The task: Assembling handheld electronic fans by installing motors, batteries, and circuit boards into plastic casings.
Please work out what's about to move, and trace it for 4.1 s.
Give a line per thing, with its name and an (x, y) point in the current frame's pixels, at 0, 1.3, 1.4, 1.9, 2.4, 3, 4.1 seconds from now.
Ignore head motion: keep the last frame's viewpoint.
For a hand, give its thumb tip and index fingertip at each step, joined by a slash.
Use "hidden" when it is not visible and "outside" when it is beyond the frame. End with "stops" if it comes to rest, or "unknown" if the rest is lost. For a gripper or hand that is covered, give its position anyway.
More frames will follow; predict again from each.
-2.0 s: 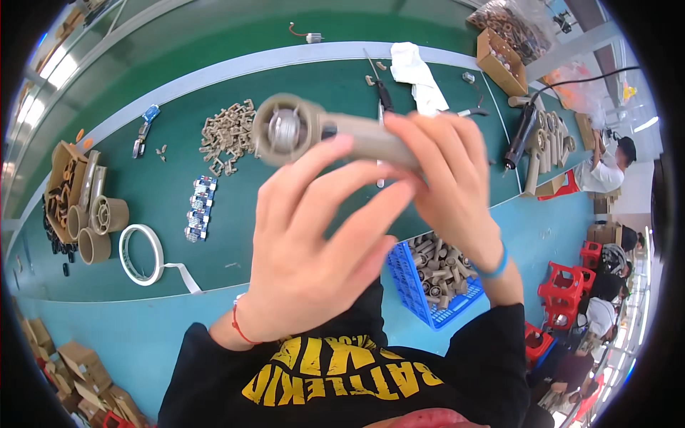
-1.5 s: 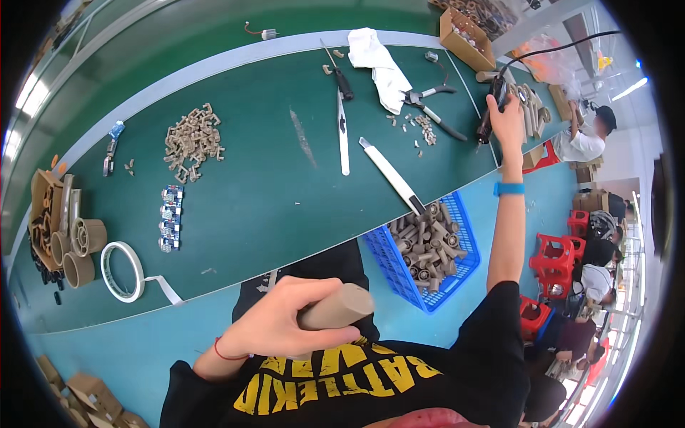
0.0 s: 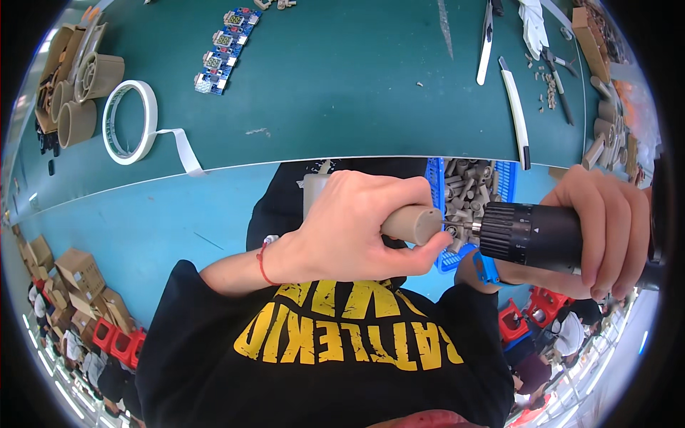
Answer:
beige handheld fan: (396, 219) (371, 161) (369, 163) (376, 168) (395, 190) (386, 238) (374, 150)
beige handle cover with display window: hidden hidden hidden (381, 147) (398, 172) (416, 199) (431, 165)
black corded electric screwdriver: (557, 238) (550, 91) (571, 103) (574, 89) (606, 96) (599, 104) (599, 104)
left hand: (429, 243)/(415, 226) (397, 61)/(399, 66) (398, 57)/(400, 64) (422, 67)/(418, 66) (435, 216)/(437, 177) (443, 164)/(444, 188) (352, 192)/(355, 94)

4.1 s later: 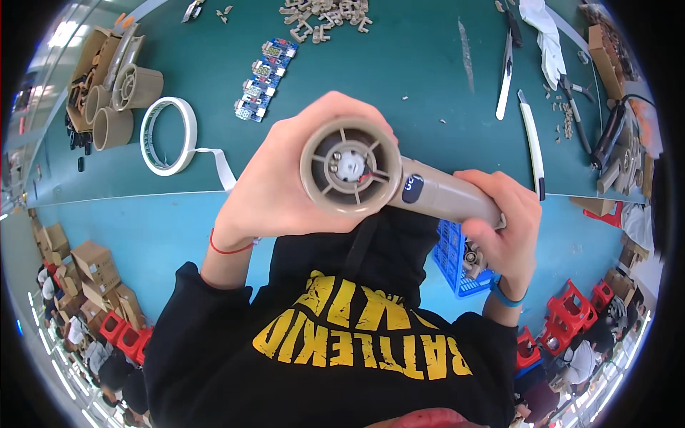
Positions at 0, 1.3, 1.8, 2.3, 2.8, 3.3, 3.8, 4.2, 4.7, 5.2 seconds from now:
beige handheld fan: (398, 182) (400, 157) (407, 156) (402, 154) (403, 159) (412, 175) (412, 167) (413, 170) (446, 183) (409, 162)
beige handle cover with display window: (449, 197) (482, 74) stops
black corded electric screwdriver: (610, 134) hidden (618, 146) (610, 137) (605, 147) stops
left hand: (377, 221)/(384, 132) (380, 168)/(408, 136) (389, 170)/(417, 140) (391, 170)/(415, 139) (373, 164)/(403, 134) (406, 202)/(424, 164) (383, 180)/(415, 149) (380, 175)/(412, 163) (371, 179)/(398, 157) (385, 184)/(413, 139)

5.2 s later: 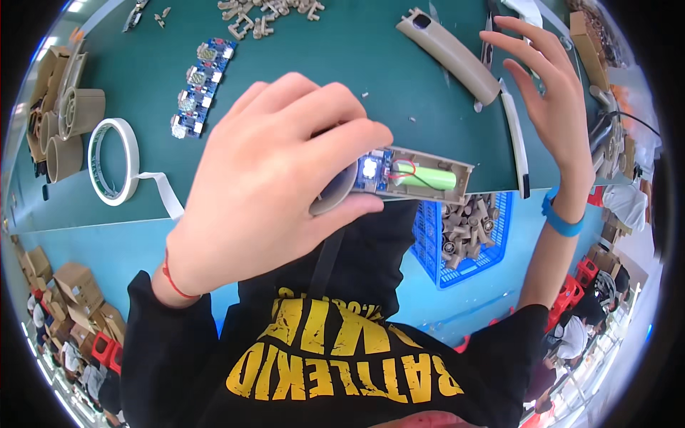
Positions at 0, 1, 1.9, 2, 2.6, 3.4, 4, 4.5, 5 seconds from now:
beige handheld fan: (372, 171) (409, 179) (410, 177) (411, 177) (406, 177) (403, 180) (392, 176) (360, 172) (359, 168)
black-handled manual screwdriver: (490, 21) (480, 181) (445, 198) (444, 200) (438, 196) (440, 205) (416, 168) outside outside
left hand: (346, 197)/(375, 145) (357, 206)/(382, 155) (368, 214)/(381, 169) (368, 212)/(384, 170) (373, 205)/(380, 168) (374, 208)/(373, 166) (358, 207)/(365, 164) (341, 198)/(360, 147) (342, 190)/(362, 144)
right hand: (521, 57)/(502, 30) (640, 253)/(555, 277) (611, 301)/(506, 309) (613, 280)/(510, 302) (609, 267)/(511, 294) (590, 313)/(491, 311) (522, 212)/(472, 219) outside (604, 96)/(607, 91)

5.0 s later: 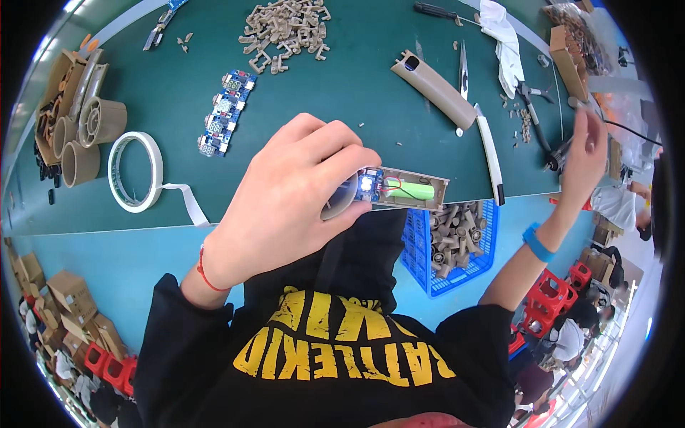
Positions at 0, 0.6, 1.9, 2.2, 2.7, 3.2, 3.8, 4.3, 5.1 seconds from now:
beige handheld fan: (369, 186) (372, 181) (372, 184) (379, 186) (374, 188) (373, 188) (372, 195) (372, 196) (367, 208)
beige handle cover with display window: (437, 91) (475, 77) (474, 99) (447, 94) (406, 191) (401, 190) (408, 198) (407, 200) (391, 230)
left hand: (354, 204)/(373, 167) (359, 199)/(378, 155) (357, 202)/(376, 168) (361, 204)/(383, 168) (362, 210)/(384, 149) (361, 214)/(383, 153) (347, 209)/(379, 171) (348, 208)/(371, 173) (379, 230)/(357, 117)
right hand: (579, 113)/(583, 107) (471, 96)/(470, 64) (465, 92)/(456, 89) (437, 84)/(421, 76) (411, 209)/(397, 165) (396, 208)/(385, 169) (416, 208)/(401, 192) (410, 208)/(411, 211) (377, 234)/(367, 223)

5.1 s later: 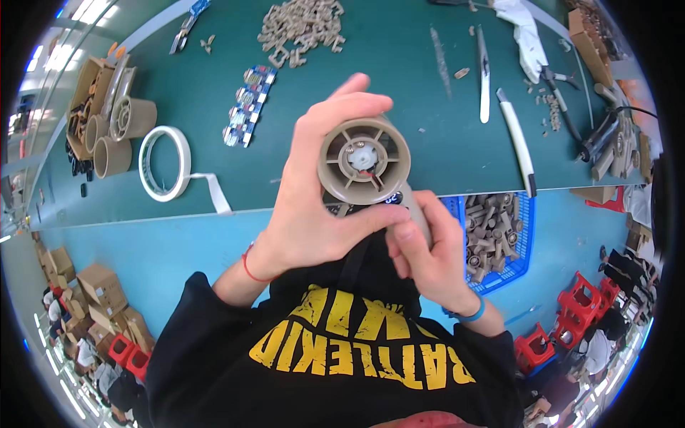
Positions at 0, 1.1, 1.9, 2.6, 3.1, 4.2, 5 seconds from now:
beige handheld fan: (387, 193) (420, 125) (453, 142) (463, 173) (461, 169) (384, 126) (393, 123)
beige handle cover with display window: (413, 217) (411, 172) (441, 185) (448, 216) (447, 211) (381, 174) (388, 172)
small beige switch cap: (461, 73) (506, 170) (452, 180) (460, 209) (459, 201) hidden hidden
left hand: (400, 217)/(368, 97) (441, 180)/(445, 120) (457, 202)/(460, 145) (463, 239)/(461, 161) (469, 231)/(457, 157) (394, 157)/(410, 122) (397, 150)/(420, 127)
right hand: (398, 220)/(391, 212) (505, 184)/(503, 146) (452, 184)/(459, 165) (455, 213)/(476, 198) (451, 207)/(472, 195) (513, 57)/(505, 41) (496, 83)/(498, 70)

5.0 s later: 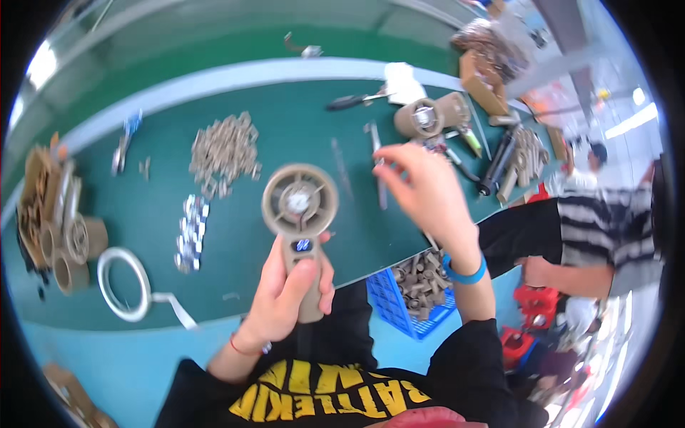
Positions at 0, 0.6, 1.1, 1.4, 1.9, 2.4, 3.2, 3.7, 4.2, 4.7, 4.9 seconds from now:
beige handheld fan: (302, 238) (265, 238) (268, 243) (264, 238) (294, 241) (317, 229) (324, 231) (328, 231) (331, 231) (334, 232) (327, 235)
beige handle cover with display window: (306, 276) (279, 278) (285, 281) (282, 277) (310, 280) (323, 264) (327, 267) (330, 267) (335, 266) (337, 264) (329, 272)
small beige switch cap: hidden hidden hidden hidden (346, 172) (354, 245) (356, 245) (344, 251) (346, 253) hidden hidden
left hand: (309, 260)/(323, 233) (272, 256)/(283, 224) (280, 261)/(282, 220) (278, 256)/(282, 218) (316, 268)/(315, 221) (341, 266)/(334, 214) (343, 262)/(332, 212) (341, 271)/(336, 215) (347, 273)/(332, 209) (354, 270)/(345, 227) (345, 271)/(337, 229)
right hand: (384, 170)/(384, 157) (260, 169)/(250, 153) (243, 170)/(234, 158) (241, 164)/(234, 155) (361, 181)/(351, 154) (353, 254)/(355, 238) (352, 258)/(359, 237) (347, 259)/(349, 247) (353, 259)/(351, 245) (347, 265)/(337, 253) (349, 268)/(338, 257)

